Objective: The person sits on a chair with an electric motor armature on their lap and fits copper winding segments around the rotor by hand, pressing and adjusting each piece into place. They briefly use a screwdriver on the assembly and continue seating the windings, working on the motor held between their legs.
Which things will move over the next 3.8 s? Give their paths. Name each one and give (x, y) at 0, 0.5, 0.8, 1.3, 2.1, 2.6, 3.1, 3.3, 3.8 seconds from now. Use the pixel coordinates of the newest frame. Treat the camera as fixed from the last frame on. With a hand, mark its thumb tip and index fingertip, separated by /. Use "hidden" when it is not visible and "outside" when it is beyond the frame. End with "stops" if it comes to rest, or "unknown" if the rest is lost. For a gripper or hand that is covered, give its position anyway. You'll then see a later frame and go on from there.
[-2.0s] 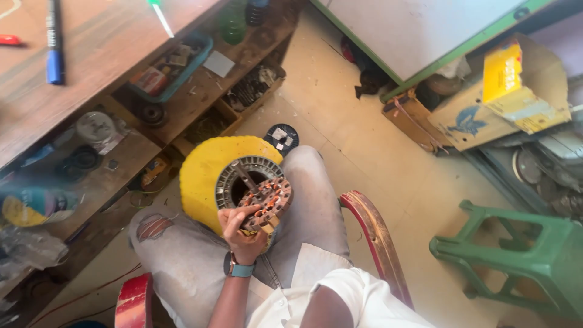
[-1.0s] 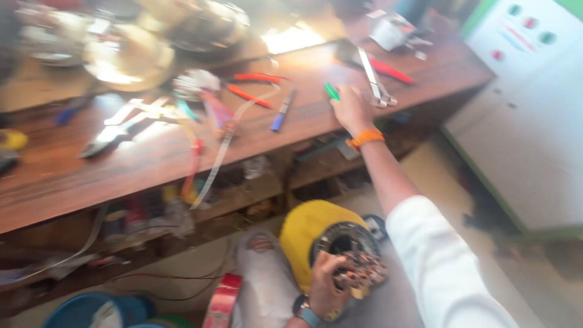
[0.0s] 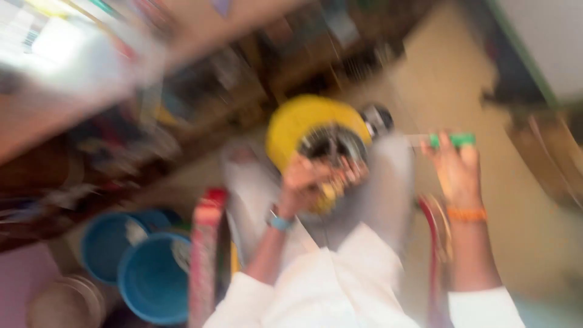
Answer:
green-handled screwdriver: (442, 140) (398, 210) (388, 209) (378, 209) (371, 213) (351, 201) (355, 191) (370, 192) (382, 183)
copper-wound motor armature with shaft: (337, 175) (341, 182) (344, 181) (346, 181) (345, 179) (346, 178) (347, 175) (350, 176) (346, 179)
left hand: (315, 188)/(327, 173) (328, 195)/(333, 180) (336, 194)/(336, 180) (337, 193)/(337, 180) (336, 193)/(335, 178) (337, 191)/(336, 179) (338, 187)/(335, 175) (340, 190)/(339, 172) (339, 191)/(336, 169)
right hand: (439, 136)/(438, 137) (385, 216)/(400, 200) (368, 213)/(390, 200) (357, 209)/(375, 198) (352, 209)/(361, 200) (338, 202)/(341, 186) (338, 193)/(341, 180) (346, 190)/(354, 179) (365, 187)/(369, 177)

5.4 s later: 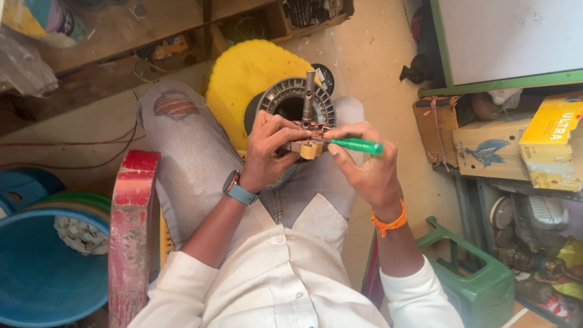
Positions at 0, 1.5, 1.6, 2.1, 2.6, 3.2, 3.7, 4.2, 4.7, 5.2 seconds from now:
copper-wound motor armature with shaft: (307, 138) (297, 118) (297, 118) (293, 107) (316, 105) (316, 105) (316, 105) (316, 105) (316, 105) (315, 109)
grey ribbed spool stand: (295, 110) (291, 121) (291, 124) (287, 114) (300, 106) stops
thin wire-winding tool: hidden hidden hidden hidden hidden (345, 147) (346, 149) (339, 142) (327, 132) hidden
left hand: (297, 149)/(307, 134) (253, 133)/(233, 108) (255, 141)/(243, 119) (248, 114)/(240, 95) (246, 40)/(254, 35) (306, 117)/(300, 116) (302, 117)/(304, 118) (309, 149)/(311, 147) (314, 150)/(302, 122) (305, 136)/(304, 99)
right hand: (332, 147)/(336, 133) outside (347, 14)/(341, 17) (328, 123)/(324, 104) (316, 148)/(318, 129) (335, 143)/(332, 132) (336, 145)/(332, 136) (327, 138)/(322, 128) (334, 146)/(328, 143) (333, 140)/(332, 138)

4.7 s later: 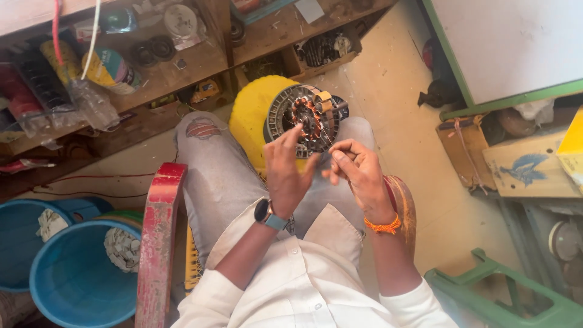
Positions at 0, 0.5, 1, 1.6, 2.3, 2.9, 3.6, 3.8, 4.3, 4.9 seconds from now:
left hand: (317, 158)/(301, 130) (311, 148)/(304, 113) (310, 155)/(290, 111) (294, 159)/(281, 135) (291, 167)/(292, 160) (293, 152)/(289, 147) (288, 158)/(290, 150) (290, 161)/(291, 156) (294, 180)/(292, 171) (313, 150)/(307, 121)
right hand: (335, 153)/(330, 152) (332, 146)/(333, 146) (341, 131)/(333, 135) (341, 140)/(334, 143) (336, 135)/(330, 139) (355, 142)/(349, 146) (349, 143)/(344, 147) unknown

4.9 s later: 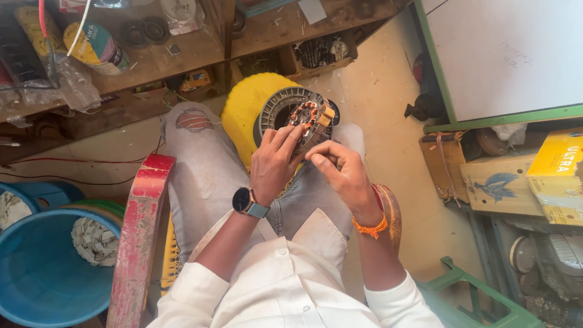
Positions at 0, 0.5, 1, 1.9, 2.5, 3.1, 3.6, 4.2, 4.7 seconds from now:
copper-wound motor armature with shaft: (309, 125) (302, 126) (300, 128) (303, 124) (299, 121) (304, 132) (295, 130) stops
thin wire-winding tool: hidden hidden hidden hidden hidden (346, 170) (341, 166) (333, 162) (332, 162)
left hand: (304, 153)/(302, 124) (286, 145)/(297, 118) (309, 147)/(302, 107) (306, 156)/(300, 110) (312, 155)/(303, 111) (303, 145)/(305, 125) (283, 146)/(295, 120) (289, 140)/(297, 126) (293, 145)/(299, 122)
right hand: (318, 158)/(312, 159) (330, 163)/(323, 166) (326, 166)/(317, 170) (341, 171)/(327, 171) (326, 166)/(321, 164) (335, 163)/(333, 166) (329, 157)/(330, 157) (323, 161)/(325, 151) (325, 163)/(321, 157)

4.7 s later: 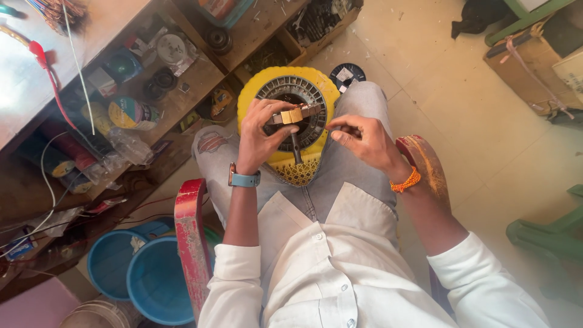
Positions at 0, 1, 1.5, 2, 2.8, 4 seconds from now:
thin wire-winding tool: (344, 130) (317, 83) (314, 80) (312, 78) hidden (320, 94)
left hand: (296, 129)/(290, 106) (299, 122)/(290, 108) (297, 123)/(290, 108) (298, 123)/(290, 108) (289, 101)/(294, 81) (299, 120)/(293, 104)
right hand: (336, 134)/(333, 129) (305, 91)/(308, 93) (303, 81)/(309, 86) (298, 85)/(307, 89) (281, 63)/(290, 64) (316, 88)/(316, 87)

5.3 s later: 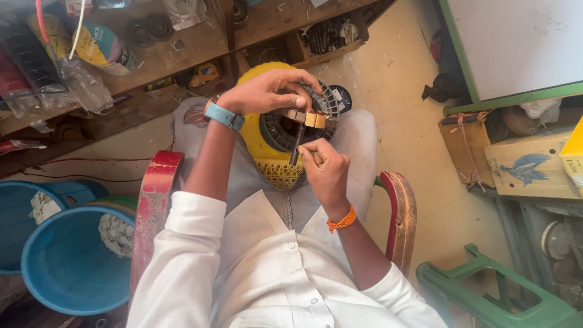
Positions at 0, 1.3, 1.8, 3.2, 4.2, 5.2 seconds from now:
thin wire-winding tool: (310, 154) (341, 113) (340, 114) hidden hidden hidden
left hand: (306, 108)/(320, 91) (312, 124)/(309, 110) (310, 131)/(311, 108) (304, 103)/(296, 79) (299, 98)/(296, 92) (298, 134)/(299, 106)
right hand: (301, 150)/(304, 151) (334, 112)/(334, 110) (334, 116)/(335, 116) (316, 104)/(319, 102) (306, 127)/(304, 131) (301, 135)/(299, 134)

